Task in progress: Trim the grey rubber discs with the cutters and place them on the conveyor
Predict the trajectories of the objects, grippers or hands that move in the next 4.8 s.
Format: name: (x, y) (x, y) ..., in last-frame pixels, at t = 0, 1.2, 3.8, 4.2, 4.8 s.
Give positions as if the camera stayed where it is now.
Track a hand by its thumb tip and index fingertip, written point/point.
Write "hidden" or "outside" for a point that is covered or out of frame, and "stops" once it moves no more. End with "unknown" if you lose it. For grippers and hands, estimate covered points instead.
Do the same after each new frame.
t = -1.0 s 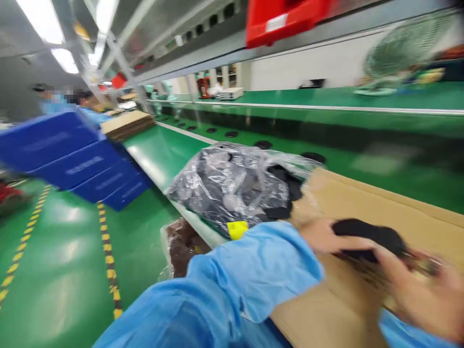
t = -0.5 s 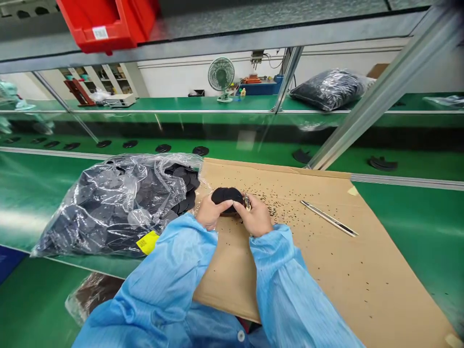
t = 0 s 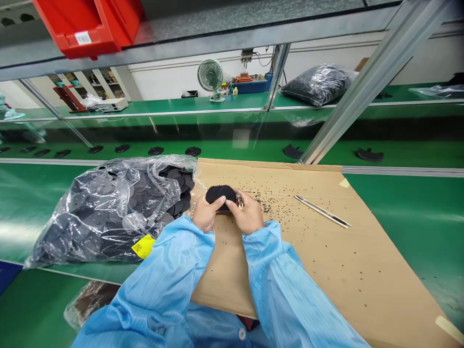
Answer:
dark grey rubber disc with curved piece: (220, 196) (224, 197) hidden hidden (234, 150)
curved dark grey rubber piece: (292, 152) (292, 152) (311, 150) (283, 162) (214, 191)
left hand: (226, 197)/(223, 189) (222, 196)/(221, 191) (288, 159)/(279, 150) unknown

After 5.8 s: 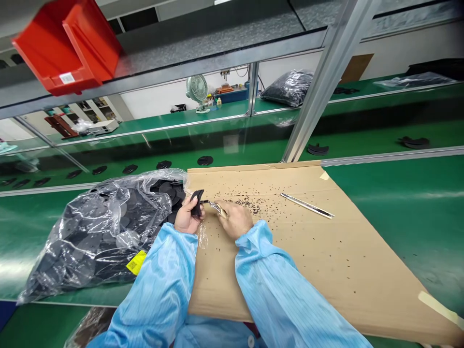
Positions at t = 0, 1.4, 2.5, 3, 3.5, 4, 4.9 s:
metal cutters with cream handles: (218, 209) (210, 218) (241, 197) (217, 191) (196, 185) (226, 210) (235, 205)
curved dark grey rubber piece: (196, 202) (198, 210) (206, 197) (205, 198) (204, 200) (207, 202) (210, 203)
dark grey rubber disc: hidden hidden hidden hidden (188, 184) (216, 213) (219, 205)
right hand: (221, 213)/(213, 204) (213, 223)/(207, 217) (228, 193)/(227, 187) (177, 202)/(171, 200) (195, 189)/(188, 183) (228, 213)/(218, 205) (225, 203)/(228, 205)

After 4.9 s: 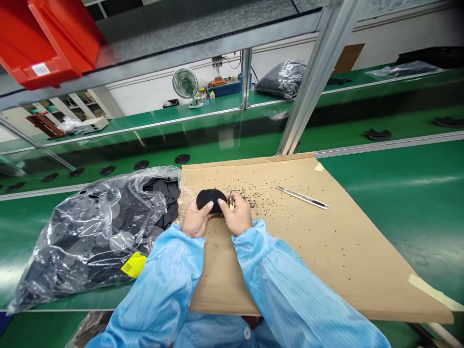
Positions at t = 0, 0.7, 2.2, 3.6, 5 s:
metal cutters with cream handles: (231, 200) (233, 200) (239, 199) (246, 199) (211, 210)
curved dark grey rubber piece: (206, 199) (207, 202) (201, 165) (214, 157) (214, 157)
dark grey rubber disc: (215, 201) (215, 205) (203, 168) (214, 158) (214, 158)
curved dark grey rubber piece: hidden hidden hidden (267, 128) (187, 207)
left hand: (214, 202)/(210, 192) (215, 204)/(214, 197) (212, 167)/(209, 160) (242, 138)/(240, 135) (191, 197)/(190, 198)
right hand: (221, 199)/(224, 201) (216, 203)/(222, 198) (231, 195)/(231, 195) (243, 193)/(240, 194) (210, 214)/(207, 205)

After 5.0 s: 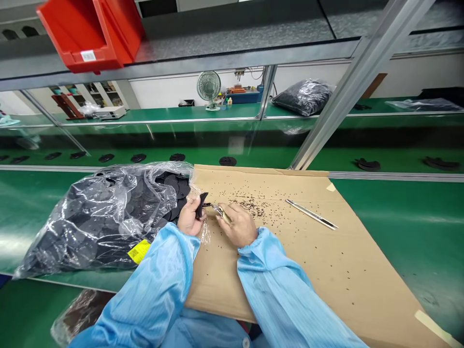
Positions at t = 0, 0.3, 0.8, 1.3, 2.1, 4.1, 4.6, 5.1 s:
metal cutters with cream handles: (220, 212) (221, 211) (226, 210) (215, 217) (214, 217) hidden (237, 210) (234, 204)
curved dark grey rubber piece: (201, 204) (202, 203) (205, 199) (201, 207) (205, 210) hidden (206, 199) (212, 202)
left hand: (203, 195)/(201, 196) (203, 196)/(201, 196) (204, 196)/(201, 194) (203, 197)/(205, 197) (208, 199)/(209, 199) (214, 202)/(211, 199) (215, 203)/(216, 200) (220, 207)/(216, 198)
right hand: (219, 215)/(217, 206) (223, 216)/(217, 209) (221, 214)/(219, 204) (214, 222)/(211, 212) (215, 222)/(212, 213) (193, 188)/(190, 183) (226, 210)/(225, 207) (225, 206)/(226, 207)

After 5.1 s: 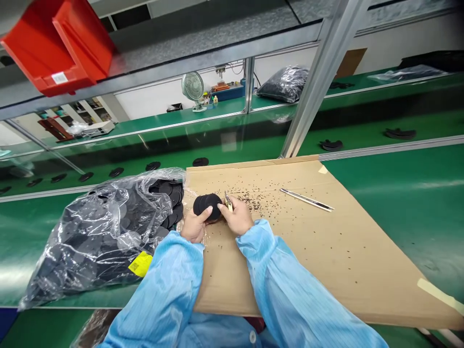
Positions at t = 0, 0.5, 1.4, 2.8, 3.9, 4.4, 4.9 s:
metal cutters with cream handles: (228, 202) (226, 203) (222, 209) (238, 201) (235, 201) stops
curved dark grey rubber piece: (204, 204) (206, 206) (205, 206) (199, 187) (223, 156) stops
dark grey rubber disc: (212, 209) (212, 209) (206, 207) (201, 191) (223, 156) stops
left hand: (214, 208)/(210, 199) (216, 213)/(213, 202) (206, 206)/(208, 202) (211, 188)/(207, 182) (230, 203)/(227, 198) stops
right hand: (219, 205)/(221, 206) (215, 209)/(215, 202) (213, 210)/(211, 206) (229, 199)/(228, 198) (225, 200)/(225, 199) (221, 200)/(224, 201) (221, 201)/(225, 203)

